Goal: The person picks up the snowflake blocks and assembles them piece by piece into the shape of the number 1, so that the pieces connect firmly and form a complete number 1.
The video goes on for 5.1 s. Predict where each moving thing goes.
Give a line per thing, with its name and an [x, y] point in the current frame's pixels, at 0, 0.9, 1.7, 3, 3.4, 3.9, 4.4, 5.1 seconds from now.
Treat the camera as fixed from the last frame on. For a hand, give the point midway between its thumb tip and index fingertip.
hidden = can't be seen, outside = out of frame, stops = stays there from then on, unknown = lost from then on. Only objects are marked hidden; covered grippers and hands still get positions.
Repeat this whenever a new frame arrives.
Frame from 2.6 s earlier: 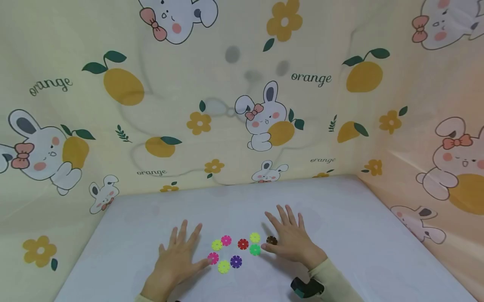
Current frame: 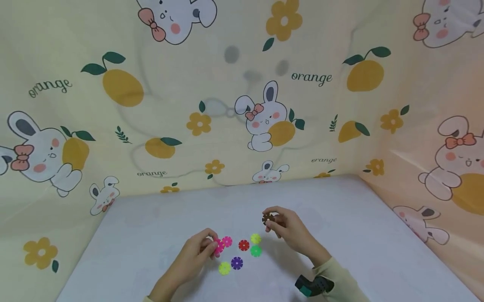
pink snowflake block: [219, 247] [225, 245] [224, 241] stops
brown snowflake block: [268, 219] [247, 231] [241, 237] [240, 238] [240, 238] [241, 241] stops
left hand: [223, 242] [230, 242] [230, 239] [233, 238] [234, 236] [236, 241] stops
right hand: [268, 219] [249, 230] [245, 235] [244, 236] [244, 235] [243, 238] stops

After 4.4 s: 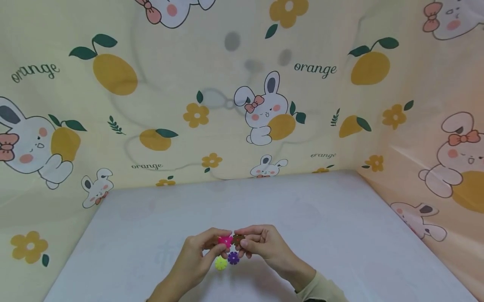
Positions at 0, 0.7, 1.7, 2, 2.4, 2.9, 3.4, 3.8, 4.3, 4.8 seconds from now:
pink snowflake block: [225, 241] [225, 238] [209, 238] [206, 237] [206, 237] [205, 236] [206, 237] [207, 238] [208, 240] [213, 242]
brown snowflake block: [239, 241] [237, 238] [219, 237] [216, 237] [216, 237] [215, 237] [216, 237] [217, 238] [218, 239] [223, 240]
green snowflake block: [253, 246] [253, 246] [253, 246] [253, 246] [254, 245] [254, 246] [255, 248] [254, 248] [251, 232] [242, 242]
right hand: [241, 238] [242, 237] [249, 233] [255, 240] [256, 246] [256, 247] [256, 250] [257, 247] [251, 228] [242, 236]

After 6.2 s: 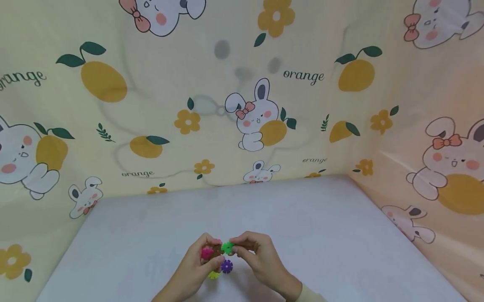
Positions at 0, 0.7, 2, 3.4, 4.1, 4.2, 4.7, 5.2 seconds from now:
brown snowflake block: [216, 250] [216, 250] hidden [207, 246] [208, 248] [209, 250] [210, 250] [212, 252]
green snowflake block: [228, 248] [227, 249] [229, 247] [217, 244] [218, 247] [219, 249] [221, 250] [223, 252]
yellow snowflake block: hidden hidden hidden [246, 241] [252, 248] [253, 250] [247, 240] [241, 244]
right hand: [234, 246] [234, 248] [235, 245] [249, 238] [253, 249] [255, 247] [250, 238] [246, 242]

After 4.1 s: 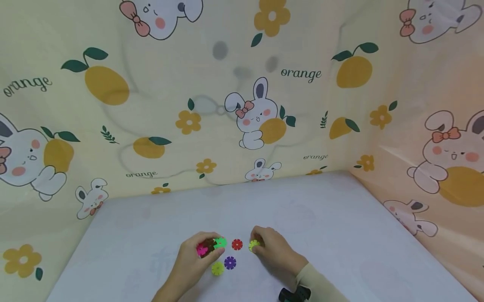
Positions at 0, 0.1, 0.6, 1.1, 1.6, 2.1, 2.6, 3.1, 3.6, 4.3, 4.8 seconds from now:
yellow snowflake block: [254, 245] [255, 246] [249, 236] [242, 240] [238, 239] [236, 240] [234, 242] [233, 241] [232, 242] [230, 241] [233, 238]
right hand: [255, 245] [257, 244] [252, 235] [247, 238] [243, 238] [242, 238] [240, 240] [239, 241] [238, 240] [236, 239] [241, 237]

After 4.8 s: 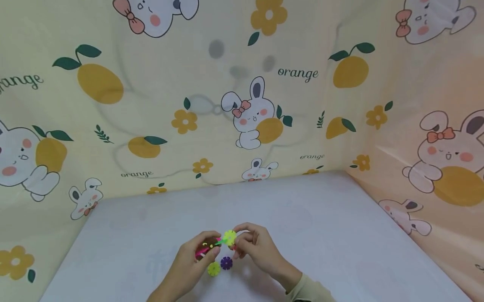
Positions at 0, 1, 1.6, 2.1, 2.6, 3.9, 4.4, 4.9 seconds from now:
brown snowflake block: [209, 247] [204, 256] [196, 251] [197, 251] [196, 250] [198, 254] stops
green snowflake block: [219, 243] [211, 252] [204, 248] [205, 250] [204, 248] [206, 251] stops
yellow snowflake block: [229, 238] [221, 247] [214, 243] [215, 245] [214, 244] [216, 246] [218, 249] [218, 250]
purple snowflake block: [226, 263] [226, 263] [226, 263] [226, 263] [228, 266] [231, 238] [229, 240] [227, 243]
left hand: [227, 240] [229, 248] [223, 243] [224, 244] [223, 244] [227, 246] stops
right hand: [237, 237] [230, 243] [229, 258] [230, 261] [233, 264] [236, 234] [234, 237] [233, 240]

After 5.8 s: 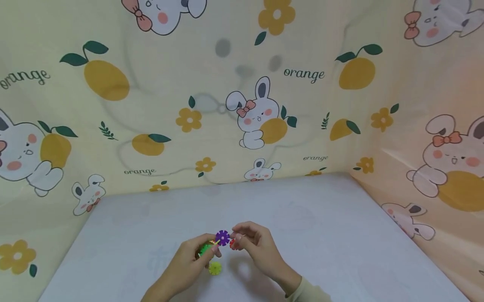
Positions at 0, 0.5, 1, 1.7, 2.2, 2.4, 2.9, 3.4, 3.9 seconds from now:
left hand: [226, 244] [218, 231] [223, 235] [227, 239] [225, 238] [225, 240] [225, 237] [231, 245] [231, 245]
right hand: [238, 233] [242, 234] [240, 242] [239, 250] [242, 250] [242, 249] [241, 235] [240, 232] [237, 235]

